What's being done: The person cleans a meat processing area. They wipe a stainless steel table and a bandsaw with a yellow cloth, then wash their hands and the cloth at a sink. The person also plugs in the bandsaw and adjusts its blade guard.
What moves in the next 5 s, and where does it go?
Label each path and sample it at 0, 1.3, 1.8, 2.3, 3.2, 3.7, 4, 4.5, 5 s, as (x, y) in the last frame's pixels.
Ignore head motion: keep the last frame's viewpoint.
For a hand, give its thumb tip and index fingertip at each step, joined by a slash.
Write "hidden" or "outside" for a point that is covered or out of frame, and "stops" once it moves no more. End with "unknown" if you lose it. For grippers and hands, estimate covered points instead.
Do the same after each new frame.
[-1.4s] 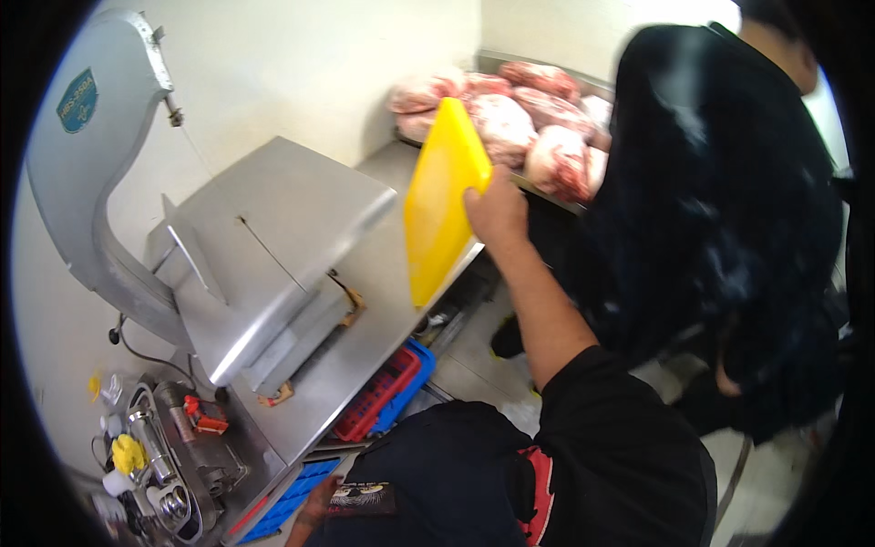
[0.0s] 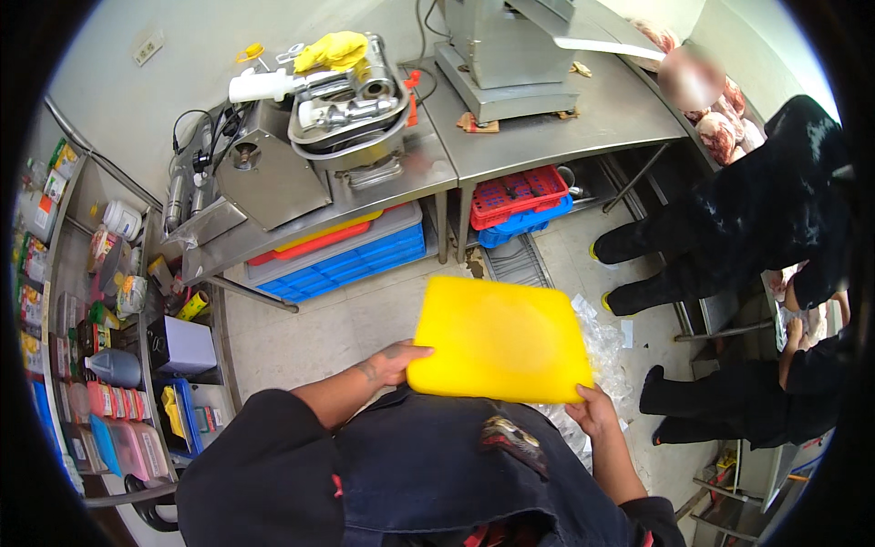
yellow cutting board: (500, 341) (366, 220) stops
left hand: (434, 350)/(445, 346) (326, 287)/(327, 297) (452, 250)/(454, 244) (533, 209)/(535, 202) (579, 260)/(581, 253) (622, 167)/(618, 152) (583, 56)/(584, 30) (569, 70)/(583, 33) (580, 46)/(556, 3)
right hand: (580, 385)/(576, 378) (507, 352)/(512, 342) (602, 406)/(601, 403) (623, 383)/(624, 379) (624, 429)/(626, 428) (641, 413)/(643, 410) (643, 337)/(644, 330) (621, 201)/(619, 191) (587, 74)/(588, 71)

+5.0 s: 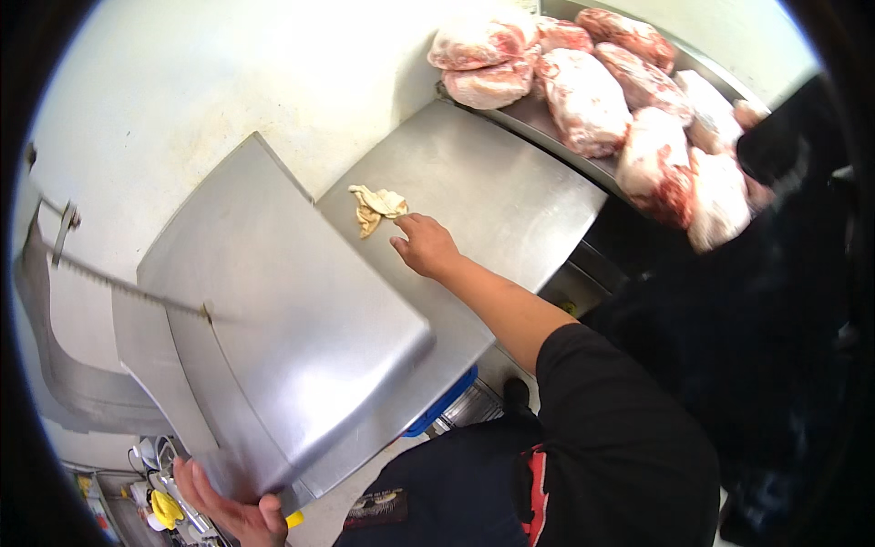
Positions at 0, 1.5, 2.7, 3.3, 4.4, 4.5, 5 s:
pale yellow cloth: (376, 206) (355, 215) (509, 237) (366, 445) outside outside outside
left hand: (270, 495)/(190, 463) (234, 492)/(187, 476) (232, 475)/(181, 447) (284, 467)/(213, 451) outside/(500, 546) outside outside/(570, 546)
right hand: (395, 239)/(399, 222) (363, 234)/(365, 226) (522, 261)/(519, 250) (351, 474)/(343, 466) outside outside outside

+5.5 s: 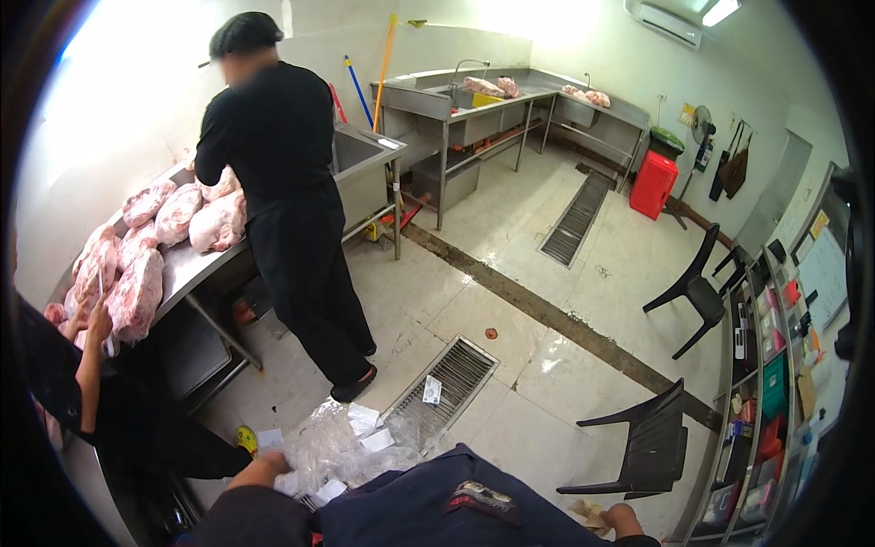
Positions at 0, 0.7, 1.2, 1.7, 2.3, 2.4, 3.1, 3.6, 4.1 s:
pale yellow cloth: (591, 516) (618, 403) (601, 346) (565, 301) (514, 194) (500, 193) (532, 223) (555, 199) (577, 192)
left hand: (293, 470)/(283, 461) (417, 370)/(410, 362) (368, 407)/(353, 410) (411, 270)/(404, 268) (388, 350)/(379, 361) (402, 332)/(399, 339) (412, 164)/(408, 163) (430, 103)/(422, 98) (414, 102)/(402, 96)
right hand: (600, 516)/(611, 515) (622, 402)/(624, 396) (606, 342)/(609, 339) (574, 293)/(570, 292) (518, 189)/(516, 188) (505, 187)/(503, 187) (536, 218)/(540, 219) (559, 195)/(561, 197) (579, 186)/(581, 188)

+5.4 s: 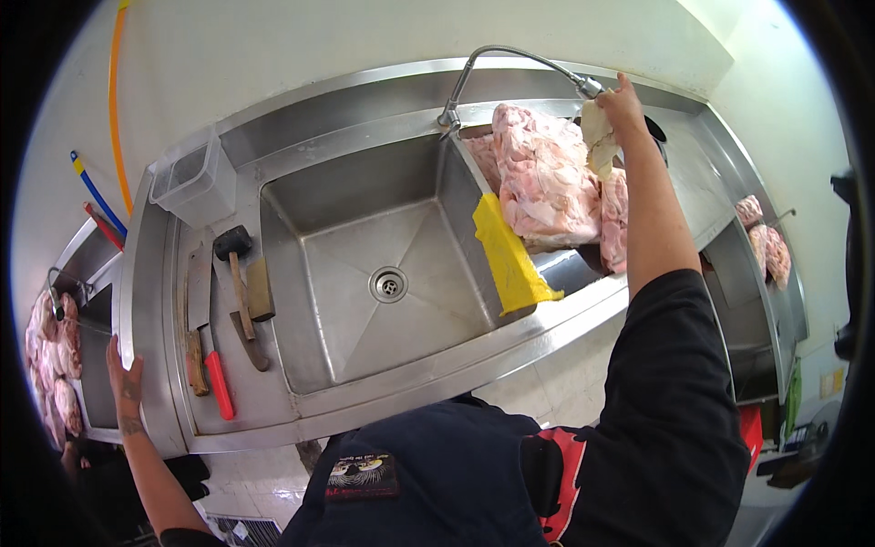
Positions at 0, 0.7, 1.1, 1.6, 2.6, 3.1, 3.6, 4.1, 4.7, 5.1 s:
pale yellow cloth: (597, 138) (424, 174) (448, 187) (451, 167) (453, 212) (439, 212) (446, 169) (426, 226) (455, 213) (459, 183)
flexible faucet with spray head: (547, 63) (454, 97) (476, 101) stops
left hand: (134, 359)/(113, 333) (362, 315)/(347, 292) (419, 187)/(427, 193) (440, 160)/(453, 175) (466, 185)/(456, 187) (427, 175)/(419, 164) (477, 165)/(466, 159) (451, 215)/(447, 211) (442, 197)/(438, 192) (441, 186)/(438, 186)
right hand: (600, 99)/(618, 76) (425, 146)/(418, 131) (459, 151)/(452, 147) (463, 159)/(462, 163) (457, 199)/(456, 190) (446, 201)/(443, 191) (454, 184)/(451, 165) (446, 193)/(431, 179) (439, 221)/(445, 222) (468, 178)/(469, 178)

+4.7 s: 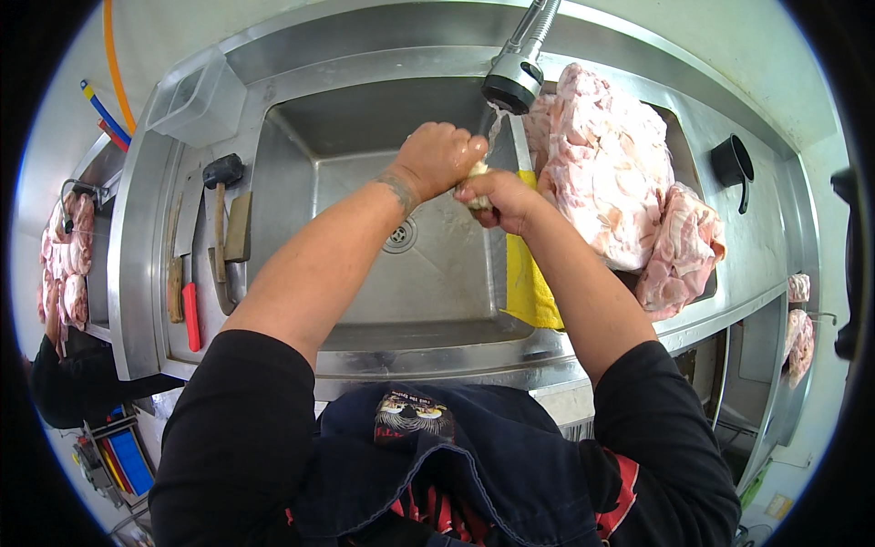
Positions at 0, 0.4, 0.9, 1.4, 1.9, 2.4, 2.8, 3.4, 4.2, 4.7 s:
pale yellow cloth: (477, 185) (495, 147) (475, 135) (470, 152) (465, 170) (508, 174) (516, 171) (478, 174) (483, 177) (483, 142)
left hand: (467, 160)/(464, 153) (470, 146)/(469, 144) (475, 134)/(491, 139) (479, 108)/(494, 127) (482, 121)/(483, 126) (524, 145)/(515, 124) (523, 180)/(520, 176) (540, 126)/(524, 134) (479, 128)/(461, 131) (487, 146)/(493, 153)
right hand: (454, 191)/(463, 193) (505, 145)/(510, 143) (490, 118)/(498, 110) (488, 104)/(490, 113) (478, 141)/(476, 142) (529, 124)/(526, 124) (558, 105)/(548, 97) (500, 166)/(494, 139) (498, 167)/(495, 153) (507, 118)/(511, 98)

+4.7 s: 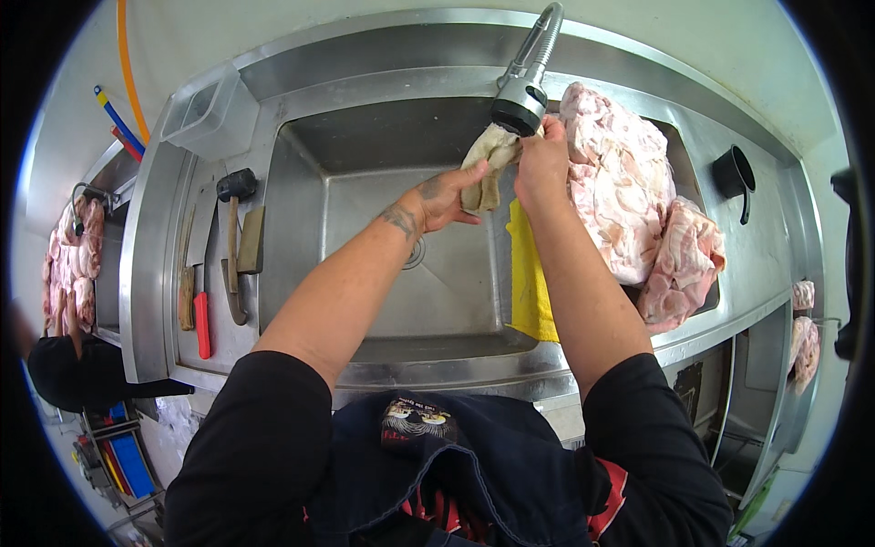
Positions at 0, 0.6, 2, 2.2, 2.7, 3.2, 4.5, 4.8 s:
pale yellow cloth: (488, 161) (462, 145) (457, 216) (459, 222) (463, 235) (490, 219) (490, 155) (479, 176)
left hand: (492, 166)/(498, 172) (480, 166)/(489, 154) (465, 221)/(458, 217) (449, 207)/(446, 203) (457, 207)/(452, 205) (463, 189)/(452, 190) (492, 154)/(489, 169) (464, 178)/(453, 179)
right hand: (511, 138)/(515, 118) (508, 180)/(480, 149) (471, 190)/(467, 177) (468, 206)/(468, 203) (449, 241)/(456, 239) (467, 251)/(473, 252) (505, 145)/(503, 141) (514, 124)/(517, 118)

